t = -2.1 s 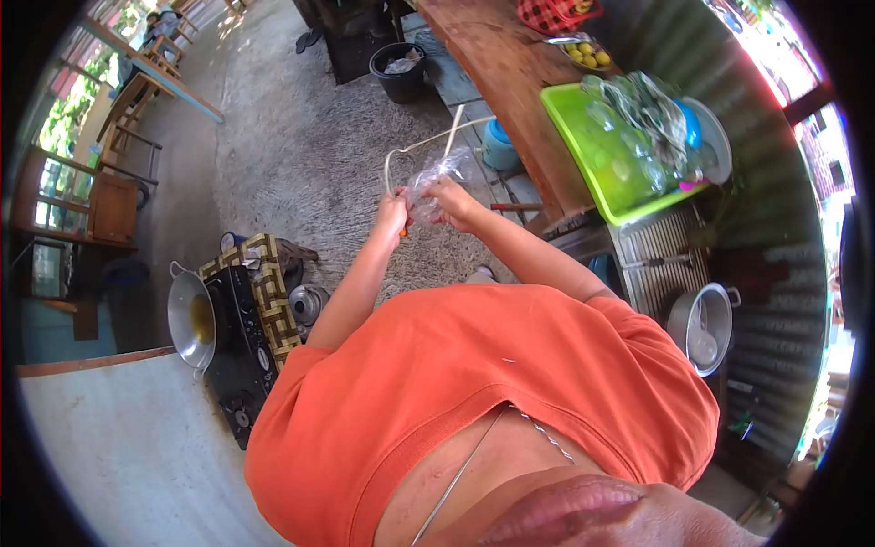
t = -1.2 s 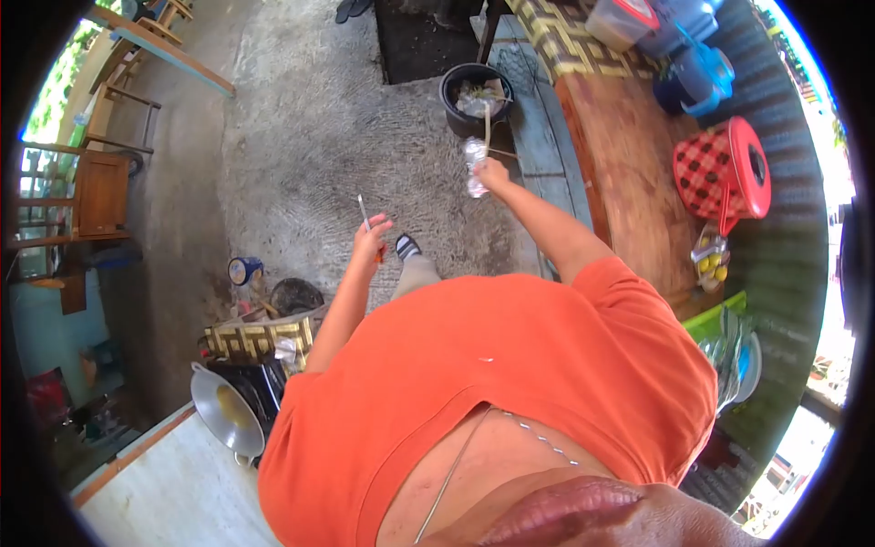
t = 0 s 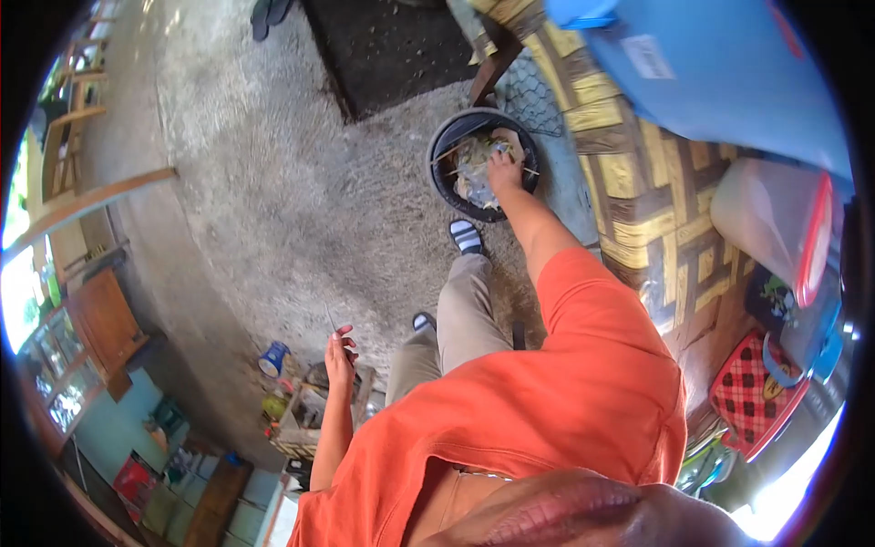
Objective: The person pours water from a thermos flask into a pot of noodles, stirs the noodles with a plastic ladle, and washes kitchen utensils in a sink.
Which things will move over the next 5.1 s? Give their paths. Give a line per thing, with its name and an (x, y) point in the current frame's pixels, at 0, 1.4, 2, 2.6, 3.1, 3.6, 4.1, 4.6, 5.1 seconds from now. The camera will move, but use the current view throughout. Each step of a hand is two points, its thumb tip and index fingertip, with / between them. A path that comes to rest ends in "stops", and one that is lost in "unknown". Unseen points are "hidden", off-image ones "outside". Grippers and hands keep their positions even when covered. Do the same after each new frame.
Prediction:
clear plastic wrapper with strings: (477, 175) (504, 201) stops
orange-handled scissors: (340, 342) outside hidden hidden hidden hidden hidden hidden hidden
aluminium pot of noodles: (645, 511) (645, 511) (645, 511) (645, 511) (645, 511) (650, 502) (651, 514) (689, 539) (656, 496)
left hand: (334, 332)/(348, 329) outside (666, 503)/(676, 501) (669, 502)/(674, 499) (648, 523)/(656, 521) (629, 533)/(635, 530) (622, 542)/(626, 543) outside outside
right hand: (494, 166)/(488, 156) outside unknown

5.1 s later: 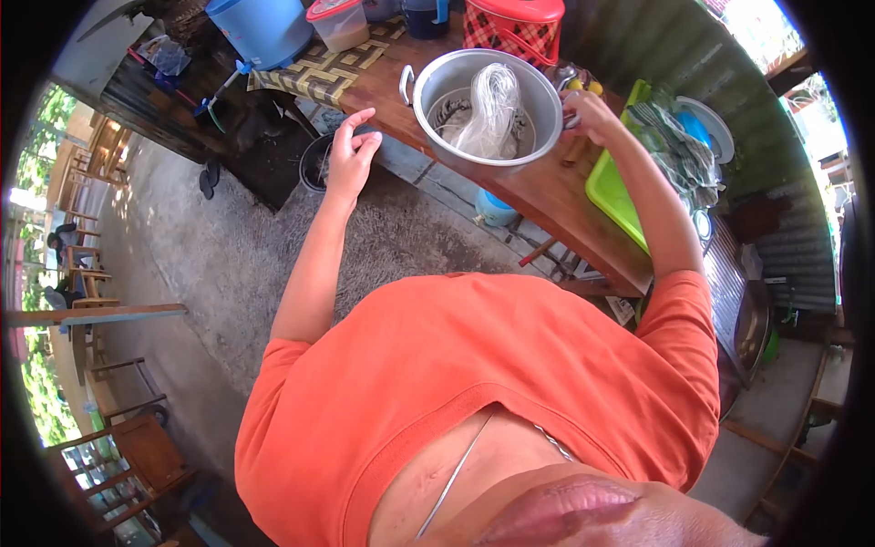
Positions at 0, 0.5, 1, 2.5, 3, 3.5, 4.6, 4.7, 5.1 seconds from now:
aluminium pot of noodles: (487, 109) (469, 85) stops
lavender floral thermos flask: outside outside outside hidden hidden (457, 94) (443, 146) (414, 127) (418, 136)
blue thermos stopper: hidden hidden hidden hidden hidden outside outside (430, 39) (478, 47)
left hand: (378, 136)/(372, 115) (356, 36)/(348, 21) outside unknown
right hand: (563, 100)/(551, 100) (533, 80)/(527, 78) outside unknown

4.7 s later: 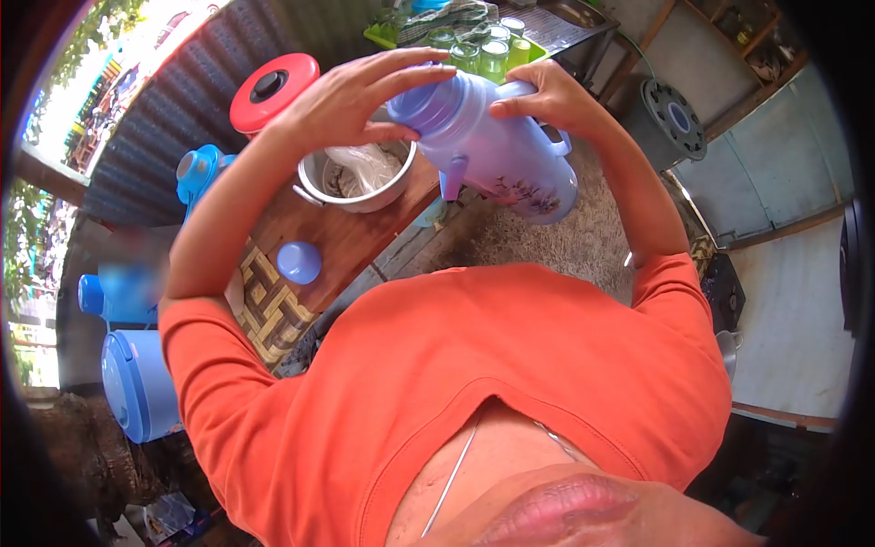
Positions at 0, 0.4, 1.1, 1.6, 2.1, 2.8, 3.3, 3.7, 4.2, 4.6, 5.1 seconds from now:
lavender floral thermos flask: (495, 148) (482, 161) (451, 162) (442, 153) (443, 145) (450, 148) (448, 142) (457, 141) (463, 150) (458, 152) (469, 153)
blue thermos stopper: (420, 98) (412, 84) (369, 105) (249, 114) (238, 202) (230, 215) (226, 220) (230, 218) (235, 211) (233, 218) (232, 224)
left hand: (412, 134)/(448, 70) (419, 97)/(412, 59) (372, 75)/(363, 92) (214, 110)/(237, 101) (209, 195)/(229, 190) (200, 208)/(220, 202) (199, 213)/(217, 209) (203, 212)/(220, 208) (208, 204)/(226, 200) (205, 210)/(223, 207) (206, 216)/(224, 214)
right hand: (492, 114)/(512, 107) (461, 118)/(483, 106) (409, 122)/(440, 108) (384, 118)/(420, 103) (379, 113)/(411, 98) (378, 115)/(412, 97) (373, 108)/(405, 91) (383, 105)/(415, 88) (389, 125)/(421, 107) (381, 127)/(415, 110) (394, 118)/(428, 102)

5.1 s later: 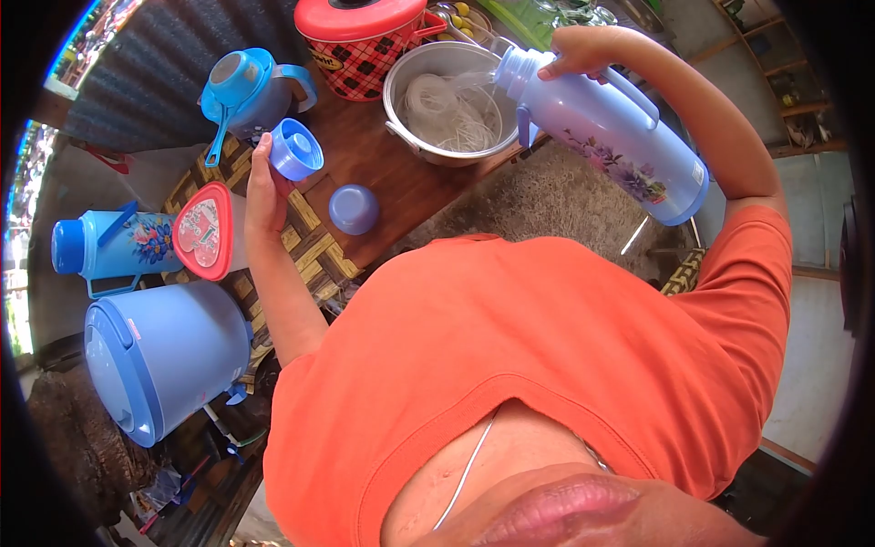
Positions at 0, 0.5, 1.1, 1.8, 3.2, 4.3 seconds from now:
lavender floral thermos flask: (606, 135) (612, 149) (607, 143) (590, 146) (654, 173) (660, 175)
blue thermos stopper: (295, 150) (303, 139) (306, 145) (476, 58) (663, 126) (666, 129)
left hand: (262, 134)/(285, 134) (270, 123)/(294, 122) (273, 127)/(301, 131) (481, 46)/(458, 27) (674, 150)/(662, 108) (650, 164)/(674, 96)
right hand: (544, 74)/(575, 70) (547, 100)/(579, 94) (543, 92)/(575, 85) (593, 107)/(605, 111) (676, 164)/(672, 149) (690, 163)/(691, 156)

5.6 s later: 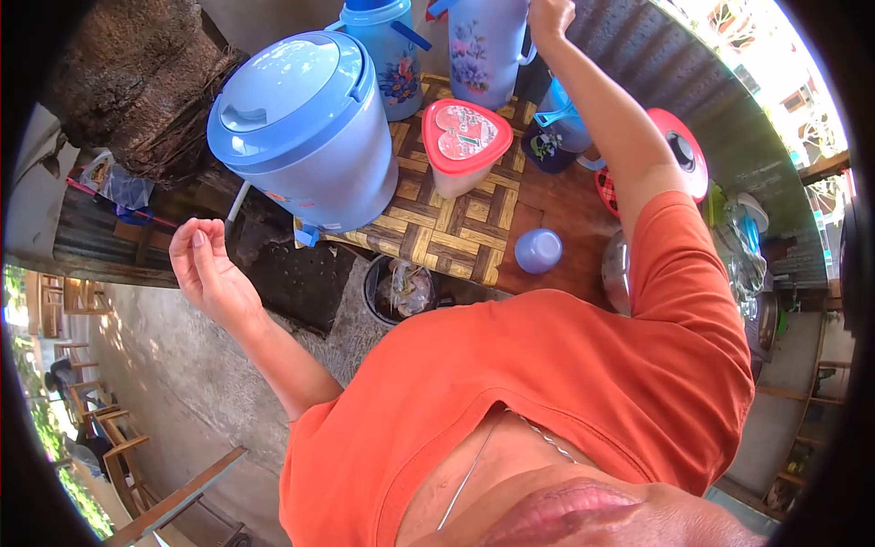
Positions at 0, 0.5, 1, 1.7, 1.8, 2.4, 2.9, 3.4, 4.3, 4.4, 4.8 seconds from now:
aluminium pot of noodles: (618, 271) (618, 271) (618, 271) (618, 271) (618, 271) (618, 271) (618, 271) (618, 271) (674, 314) (690, 334) (742, 416)
lavender thermos cup cap: (539, 250) (539, 250) (542, 253) outside outside outside outside stops
left hand: (195, 238)/(191, 220) (317, 199)/(319, 188) (539, 264)/(565, 229) outside outside outside outside (668, 175)/(664, 149) (646, 295)/(644, 291) (666, 312)/(663, 307) (728, 391)/(725, 386)
right hand: outside (521, 13)/(516, 27) (556, 24)/(572, 13) (719, 306)/(722, 300) (713, 309)/(717, 305) (702, 331)/(703, 326) (694, 322)/(695, 317) (716, 353)/(709, 344) (704, 412)/(699, 410) (702, 412)/(698, 410) (716, 452)/(713, 450)

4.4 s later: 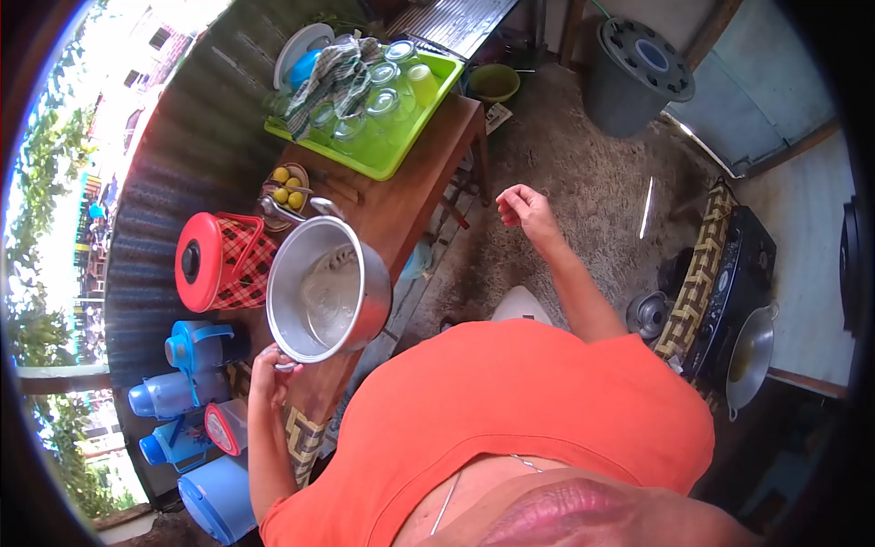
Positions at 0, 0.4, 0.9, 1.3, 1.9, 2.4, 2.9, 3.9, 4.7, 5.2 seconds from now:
aluminium pot of noodles: (327, 290) (482, 141) (523, 30) outside outside stops
white plastic ladle: hidden hidden hidden hidden hidden hidden hidden (359, 0) outside outside
left hand: (283, 358)/(291, 341) (433, 185)/(438, 179) (499, 38)/(504, 44) (466, 9)/(468, 11) (444, 5)/(444, 7) (467, 19)/(462, 37) outside outside (506, 34)/(500, 43) (451, 6)/(432, 14)
right hand: (507, 192)/(501, 201) (625, 115)/(620, 121) (610, 53)/(608, 60) outside/(558, 4) outside (370, 31)/(354, 29) (356, 27)/(347, 24) (370, 8)/(365, 6) outside outside

